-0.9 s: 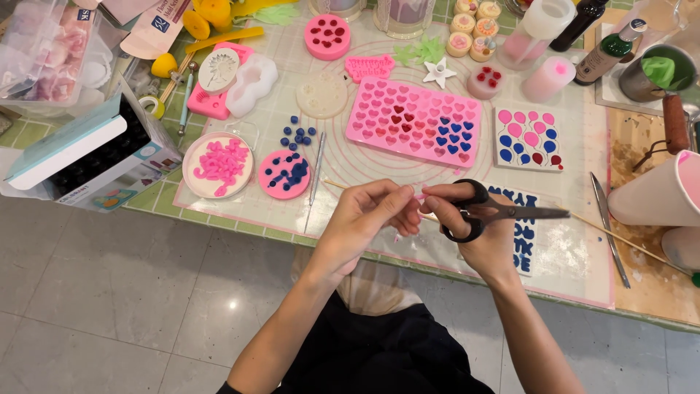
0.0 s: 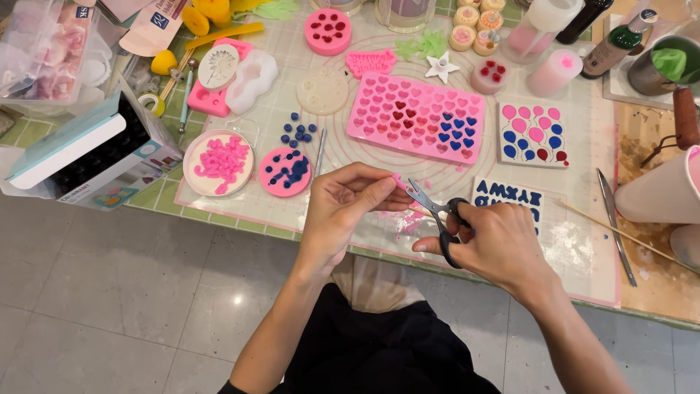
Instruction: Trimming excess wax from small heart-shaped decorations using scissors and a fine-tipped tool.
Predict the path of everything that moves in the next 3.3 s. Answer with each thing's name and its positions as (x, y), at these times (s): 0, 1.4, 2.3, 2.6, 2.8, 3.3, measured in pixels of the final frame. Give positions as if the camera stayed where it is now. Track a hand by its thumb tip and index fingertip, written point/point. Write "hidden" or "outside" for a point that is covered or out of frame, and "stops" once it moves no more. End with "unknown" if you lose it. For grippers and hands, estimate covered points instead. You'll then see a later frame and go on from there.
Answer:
black-handled scissors: (436, 211) (440, 212) (442, 211) (442, 211) (443, 211) (489, 181)
small pink wax piece: (397, 180) (399, 179) (401, 179) (402, 179) (401, 178) (420, 195)
left hand: (389, 185)/(396, 180) (393, 186)/(400, 179) (394, 186)/(402, 179) (395, 186)/(402, 179) (394, 184)/(401, 178) (412, 197)/(416, 187)
right hand: (419, 246)/(470, 239) (447, 236)/(477, 240) (455, 234)/(481, 240) (441, 234)/(482, 240) (445, 230)/(471, 235) (430, 198)/(416, 193)

